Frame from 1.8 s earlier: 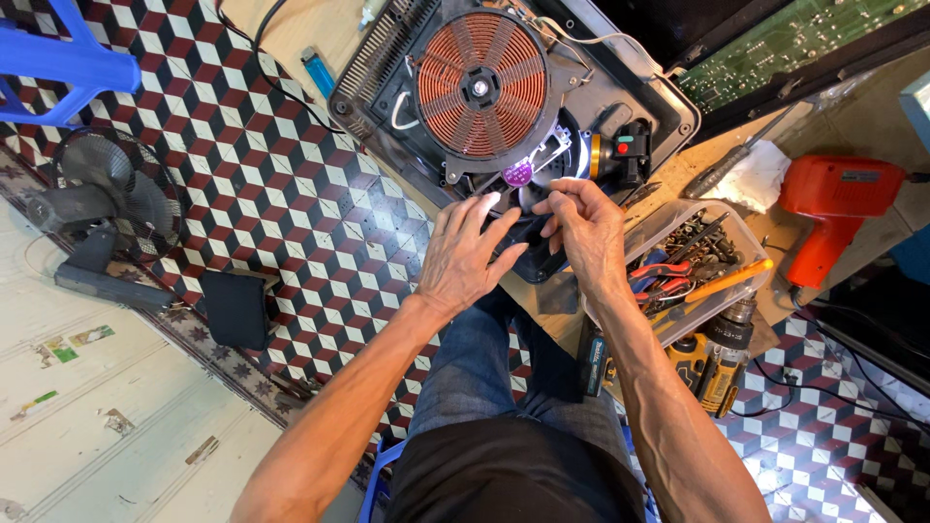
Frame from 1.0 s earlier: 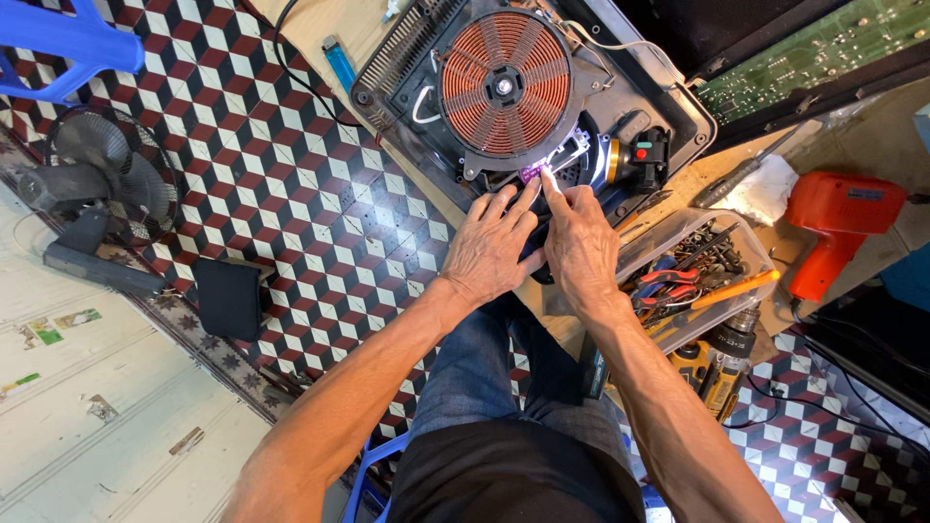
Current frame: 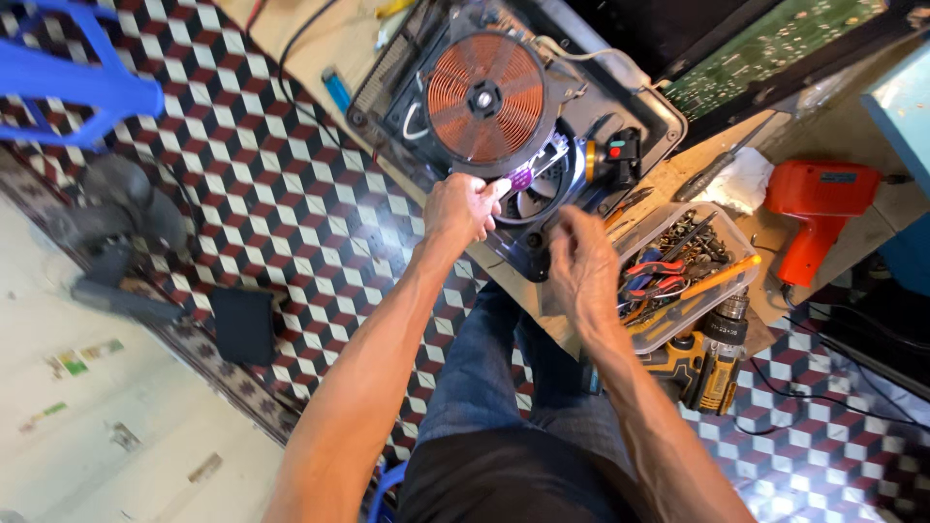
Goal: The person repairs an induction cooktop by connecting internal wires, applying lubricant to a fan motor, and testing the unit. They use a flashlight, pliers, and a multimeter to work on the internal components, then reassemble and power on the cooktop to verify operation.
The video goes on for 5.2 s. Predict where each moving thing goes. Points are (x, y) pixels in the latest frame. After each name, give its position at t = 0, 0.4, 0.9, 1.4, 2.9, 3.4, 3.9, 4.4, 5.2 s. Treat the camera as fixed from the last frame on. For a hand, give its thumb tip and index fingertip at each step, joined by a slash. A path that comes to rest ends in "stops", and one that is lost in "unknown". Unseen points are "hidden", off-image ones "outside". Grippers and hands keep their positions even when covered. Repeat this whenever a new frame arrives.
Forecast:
left hand: (506, 183)/(494, 210) (502, 186)/(482, 211) (524, 187)/(501, 218) (526, 181)/(515, 216) (518, 183)/(515, 206) (525, 187)/(512, 208) (527, 187)/(513, 209) (524, 184)/(515, 206) (532, 180)/(520, 209)
right hand: (557, 233)/(559, 213) (535, 244)/(542, 233) (530, 254)/(544, 247) (519, 273)/(544, 265) (502, 289)/(529, 282) (493, 291)/(520, 284) (493, 291)/(519, 284) (488, 281)/(513, 275) (481, 279)/(510, 273)

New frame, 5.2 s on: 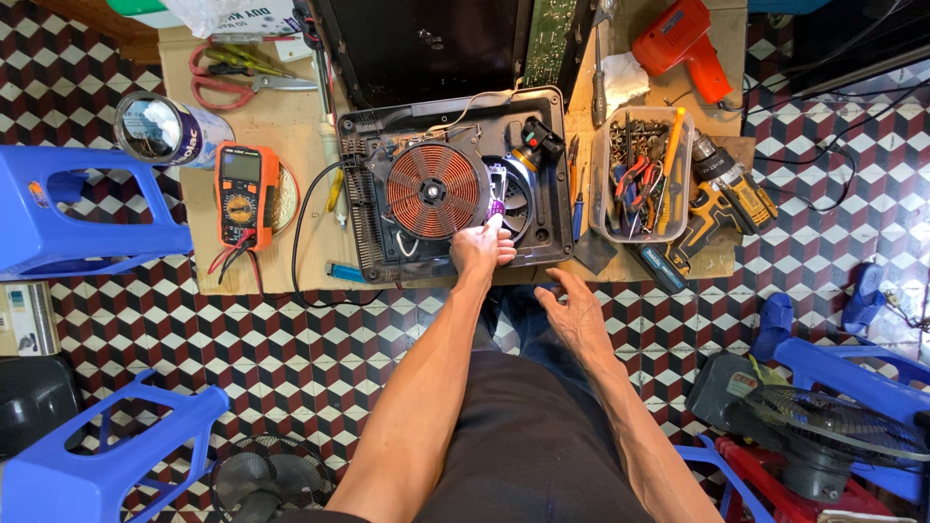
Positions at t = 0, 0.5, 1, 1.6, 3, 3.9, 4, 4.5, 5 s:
black and gold LED headlamp: (536, 144) (536, 144) (536, 144) (536, 144) (536, 144) (536, 144) (523, 138) (565, 152) (701, 60)
left hand: (502, 203)/(513, 227) (501, 204)/(516, 222) (500, 198)/(519, 207) (492, 212)/(509, 231) (492, 220)/(500, 244) (499, 218)/(498, 252) (498, 223)/(497, 257) (554, 190)/(537, 142) (677, 126)/(656, 33)
right hand: (538, 292)/(550, 270) (544, 293)/(554, 271) (546, 289)/(557, 268) (556, 277)/(554, 257) (556, 263)/(554, 249) (542, 160)/(554, 142) (522, 157)/(540, 130) (547, 165)/(552, 154) (687, 83)/(687, 63)

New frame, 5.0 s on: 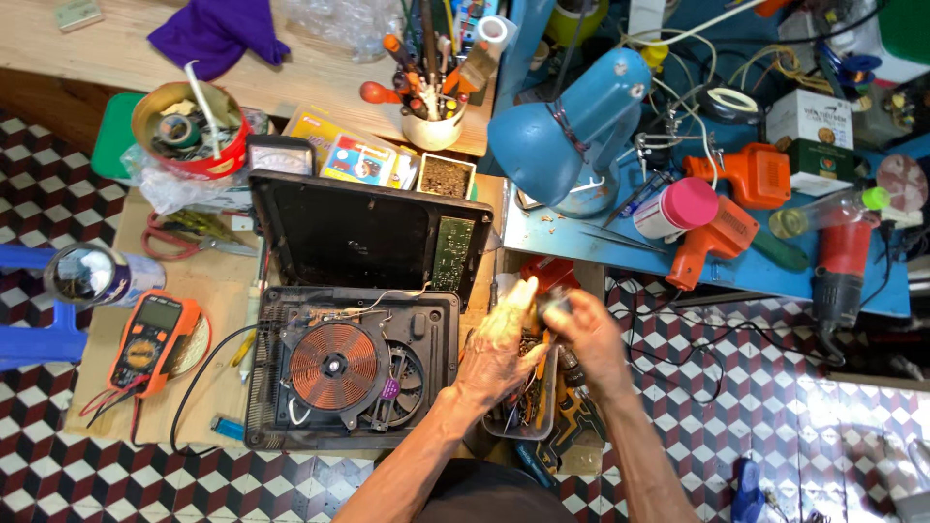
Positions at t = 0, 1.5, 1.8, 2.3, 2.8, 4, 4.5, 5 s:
black and gold LED headlamp: (555, 307) (588, 230) stops
black power cord with plug: (189, 388) (189, 388) (189, 388) (189, 388) (189, 388) (189, 388) (219, 451) outside
left hand: (543, 347)/(524, 281) (491, 383)/(469, 363) (446, 445)/(432, 422) (311, 451)/(315, 457) (286, 381)/(292, 377) (230, 466)/(198, 454) (281, 466)/(296, 470) (226, 456)/(253, 459)
right hand: (554, 313)/(561, 293) (540, 400)/(543, 377) (509, 351)/(509, 333) (525, 297)/(516, 300) (515, 332)/(516, 322) (487, 492)/(492, 480) (434, 513)/(436, 514) (407, 476)/(400, 483)

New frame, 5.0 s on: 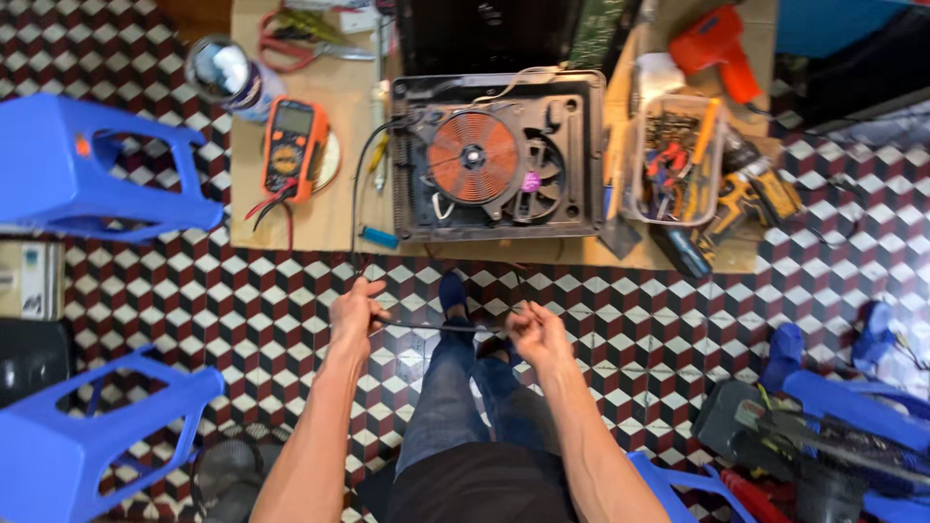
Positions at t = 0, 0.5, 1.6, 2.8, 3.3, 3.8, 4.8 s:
black power cord with plug: (414, 325) (476, 346) (677, 238) outside outside outside outside
left hand: (364, 273)/(385, 279) (310, 247)/(331, 257) (476, 251)/(470, 255) (386, 260)/(375, 239) (284, 156)/(285, 155) (288, 199)/(285, 198) (346, 211)/(323, 192)
right hand: (531, 291)/(523, 298) (805, 407)/(803, 407) (919, 72)/(916, 53) outside outside outside outside

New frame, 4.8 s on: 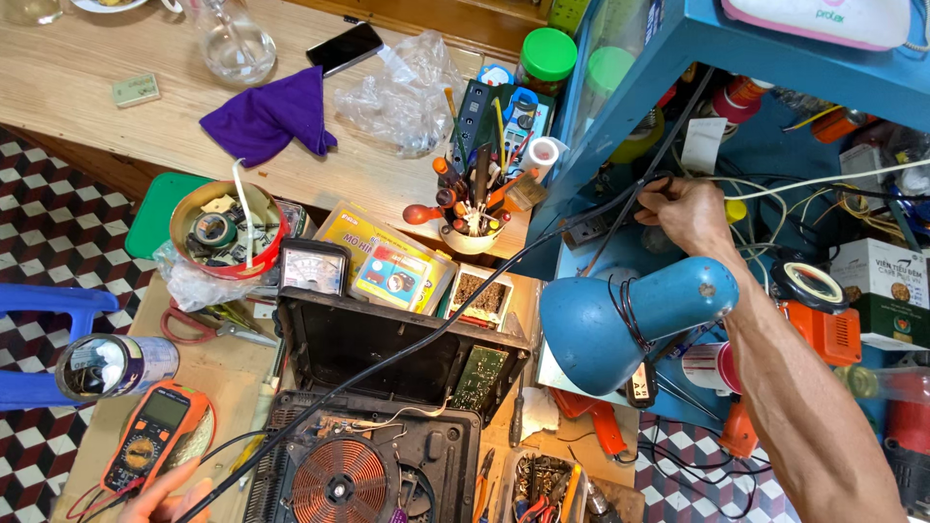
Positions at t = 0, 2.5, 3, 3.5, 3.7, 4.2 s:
black power cord with plug: (429, 338) (392, 361) (378, 368) (375, 352) (382, 338) (374, 338)
left hand: (215, 478)/(200, 445) (253, 448)/(235, 427) (240, 484)/(225, 462) (252, 451)/(243, 445) (243, 443)/(235, 432) (235, 465)/(224, 458)

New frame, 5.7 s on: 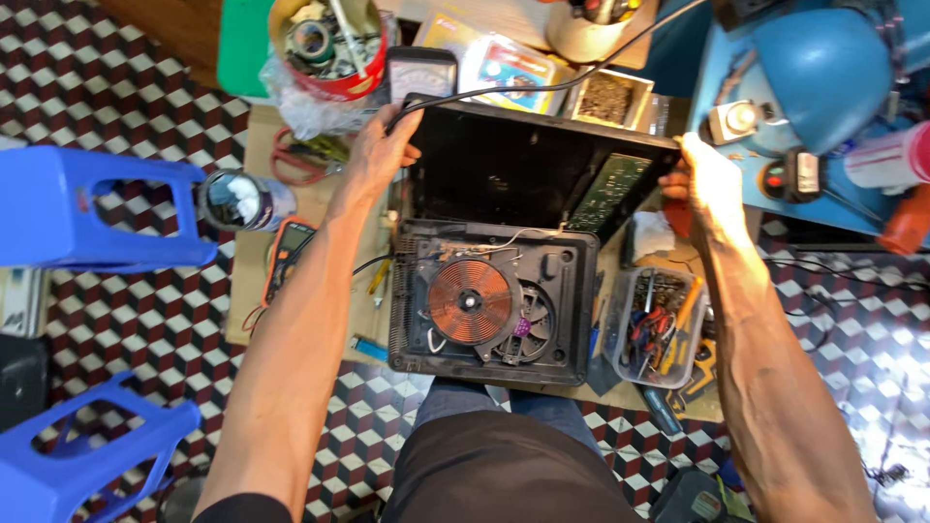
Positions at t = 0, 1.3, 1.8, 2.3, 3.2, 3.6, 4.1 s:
black power cord with plug: (530, 89) (536, 131) (542, 159) (555, 164) (556, 173) (564, 171) (555, 162)
black glass cooktop lid: (530, 167) (515, 228) (500, 253) (498, 254) (495, 255) (499, 254) (505, 249)
left hand: (423, 102)/(420, 104) (382, 212)/(375, 197) (376, 258)/(368, 233) (373, 264)/(365, 239) (364, 277)/(355, 251) (369, 273)/(358, 244) (375, 254)/(364, 230)
right hand: (687, 136)/(672, 145) (618, 195)/(589, 203) (599, 228)/(580, 211) (605, 221)/(596, 218) (604, 226)/(591, 239) (598, 220)/(584, 236) (603, 211)/(584, 230)

